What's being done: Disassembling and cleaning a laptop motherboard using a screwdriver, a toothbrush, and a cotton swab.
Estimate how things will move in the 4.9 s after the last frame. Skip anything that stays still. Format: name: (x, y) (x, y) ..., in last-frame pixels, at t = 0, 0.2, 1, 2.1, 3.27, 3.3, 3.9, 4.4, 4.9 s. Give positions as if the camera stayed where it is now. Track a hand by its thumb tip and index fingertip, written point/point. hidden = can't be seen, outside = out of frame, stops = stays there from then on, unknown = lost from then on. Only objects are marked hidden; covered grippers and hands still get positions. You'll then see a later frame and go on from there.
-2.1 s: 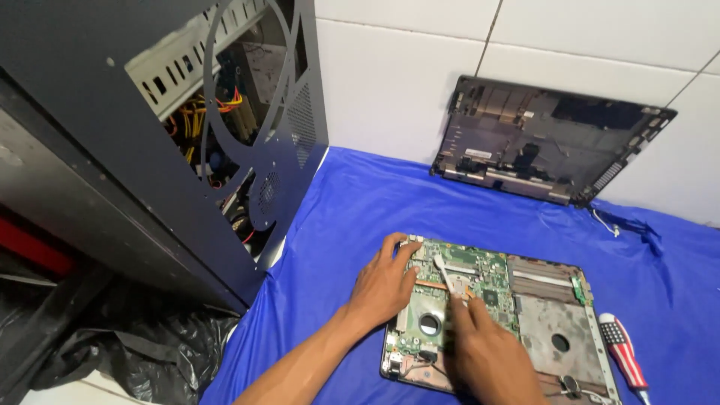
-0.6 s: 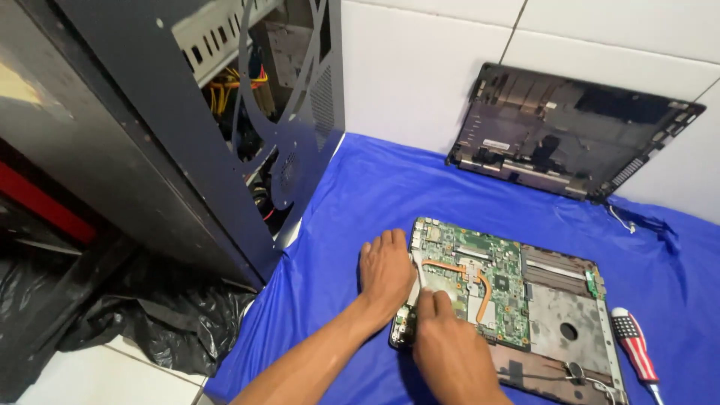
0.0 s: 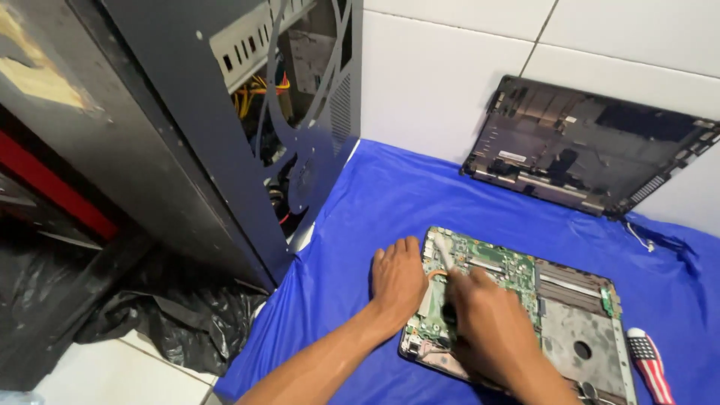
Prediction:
white and pink toothbrush: (449, 263) (446, 269) (554, 325) (513, 340) (561, 348) (559, 355) (538, 337) (542, 332) (534, 301)
left hand: (436, 270)/(415, 252) (433, 267)/(414, 254) (414, 261)/(415, 243) (421, 252)/(424, 243) (418, 253)/(423, 246) (418, 252)/(424, 247) (415, 255)/(424, 243) (418, 253)/(425, 242) (426, 253)/(426, 240)
right hand: (467, 326)/(457, 297) (460, 312)/(452, 279) (577, 329)/(564, 327) (529, 317)/(552, 336) (582, 324)/(600, 348) (573, 329)/(590, 354) (566, 318)/(568, 327) (527, 382)/(541, 345) (534, 342)/(531, 319)

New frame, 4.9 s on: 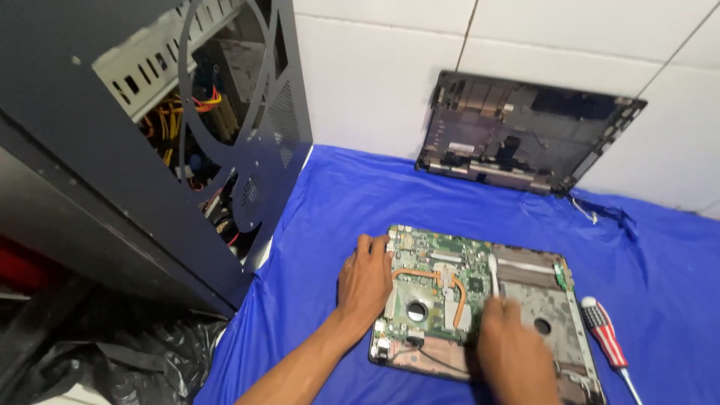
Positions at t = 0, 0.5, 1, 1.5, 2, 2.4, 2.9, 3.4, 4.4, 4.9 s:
white and pink toothbrush: (495, 286) (495, 291) (488, 269) (480, 266) (469, 267) (461, 256) (432, 258) (424, 258) (403, 262) (401, 273)
left hand: (388, 254)/(387, 241) (389, 254)/(387, 242) (388, 254)/(386, 241) (389, 254)/(386, 251) (389, 255)/(386, 252) (390, 254)/(388, 253) (392, 252)/(387, 252) (392, 252)/(386, 250) (388, 260)/(387, 247) (391, 310)/(374, 245)
right hand: (499, 326)/(494, 304) (491, 344)/(495, 326) (499, 310)/(494, 302) (485, 298)/(489, 297) (502, 295)/(477, 274) (493, 275)/(467, 260) (436, 286)/(439, 282) (431, 301)/(430, 271) (415, 311)/(409, 273) (412, 318)/(409, 281)

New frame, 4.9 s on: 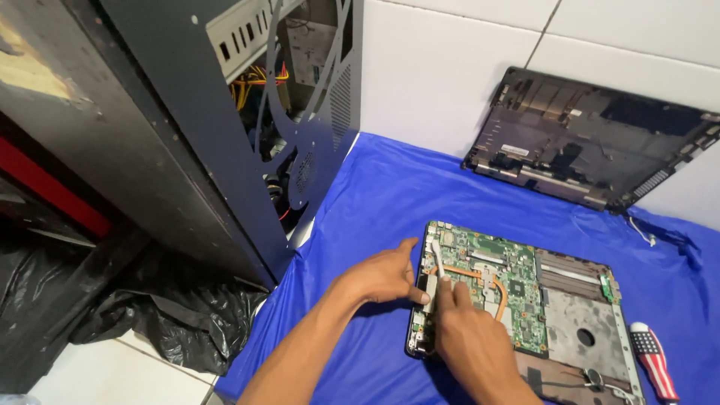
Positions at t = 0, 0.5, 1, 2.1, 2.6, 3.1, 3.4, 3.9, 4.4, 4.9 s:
white and pink toothbrush: (440, 268) (439, 323) (446, 301) (442, 290) (444, 294) (447, 299) (454, 301) (445, 303) (450, 293) (443, 294)
left hand: (428, 302)/(414, 237) (425, 304)/(426, 241) (422, 305)/(431, 236) (420, 305)/(428, 233) (414, 304)/(437, 234) (407, 304)/(446, 286) (409, 306)/(445, 287) (403, 274)/(445, 286) (409, 301)/(447, 284) (418, 315)/(435, 244)
right hand: (447, 313)/(446, 277) (452, 375)/(447, 337) (459, 345)/(456, 308) (474, 301)/(453, 292) (476, 329)/(457, 296) (485, 311)/(463, 301) (497, 313)/(471, 305) (473, 325)/(459, 304) (482, 309)/(466, 293) (475, 302)/(457, 294)

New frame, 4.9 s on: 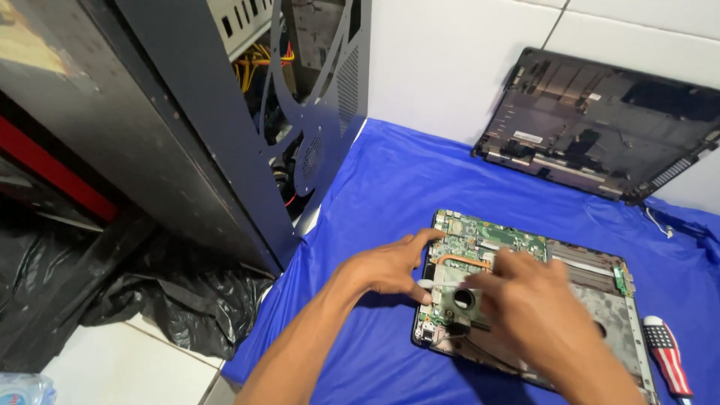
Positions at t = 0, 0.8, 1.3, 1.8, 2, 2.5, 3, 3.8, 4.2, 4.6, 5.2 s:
white and pink toothbrush: (452, 286) (460, 272) (466, 287) (451, 353) (455, 343) outside outside outside (646, 289) (631, 297) (630, 296)
left hand: (426, 306)/(444, 235) (425, 304)/(439, 229) (424, 306)/(441, 231) (426, 304)/(451, 240) (425, 306)/(451, 245) (424, 307)/(449, 255) (422, 303)/(447, 256) (486, 296)/(493, 273) outside/(650, 399) (643, 404)/(643, 398) outside/(638, 401)
right hand: (485, 294)/(467, 286) (493, 286)/(473, 274) (493, 341)/(478, 294) outside/(477, 359) (504, 378)/(476, 352) outside outside outside (655, 297)/(647, 279) (652, 303)/(641, 282) (650, 301)/(640, 282)

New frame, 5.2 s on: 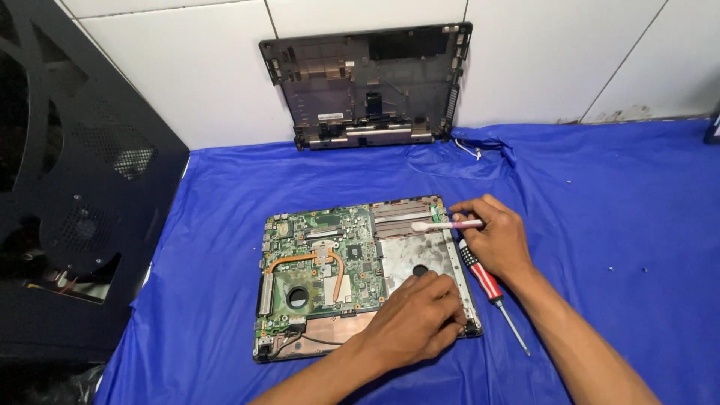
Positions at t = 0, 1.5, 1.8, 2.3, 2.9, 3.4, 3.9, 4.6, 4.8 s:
left hand: (459, 325)/(457, 319) (460, 323)/(451, 314) (446, 299)/(444, 297) (454, 305)/(447, 302) (455, 311)/(454, 299) (447, 308)/(449, 305) (442, 303)/(453, 301) (441, 304)/(445, 302) (443, 314)/(443, 303)

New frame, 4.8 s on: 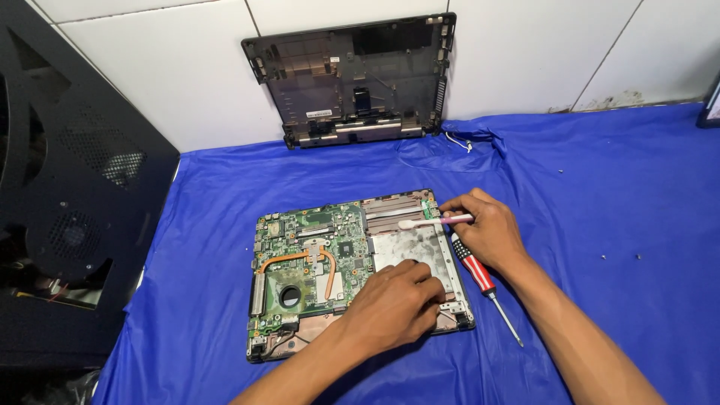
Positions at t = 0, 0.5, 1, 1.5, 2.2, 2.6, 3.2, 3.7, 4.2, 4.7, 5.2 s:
white and pink toothbrush: (436, 220) (437, 221) (438, 221) (437, 222) (437, 221) (437, 221) (442, 220) (449, 213) (451, 212) (451, 213) (445, 218)
opened laptop with exposed motherboard: (354, 275) (354, 275) (354, 275) (354, 275) (354, 275) (354, 275) (354, 275) (354, 275) (352, 279) (349, 280) (329, 278)
left hand: (437, 309)/(437, 298) (434, 315)/(435, 298) (436, 318)/(439, 304) (436, 317)/(440, 308) (435, 316)/(451, 304) (415, 304)/(444, 297) (396, 297)/(408, 282) (271, 262)/(261, 243) (274, 271)/(256, 257) (275, 272)/(261, 258) (247, 263)/(242, 264)
right hand: (460, 223)/(443, 209) (459, 222)/(444, 210) (460, 222)/(443, 210) (460, 222)/(444, 211) (457, 222)/(443, 210) (459, 223)/(443, 209) (461, 222)/(444, 209) (460, 220)/(452, 210) (457, 219)/(456, 214) (452, 225)/(453, 223) (438, 235)/(435, 222)

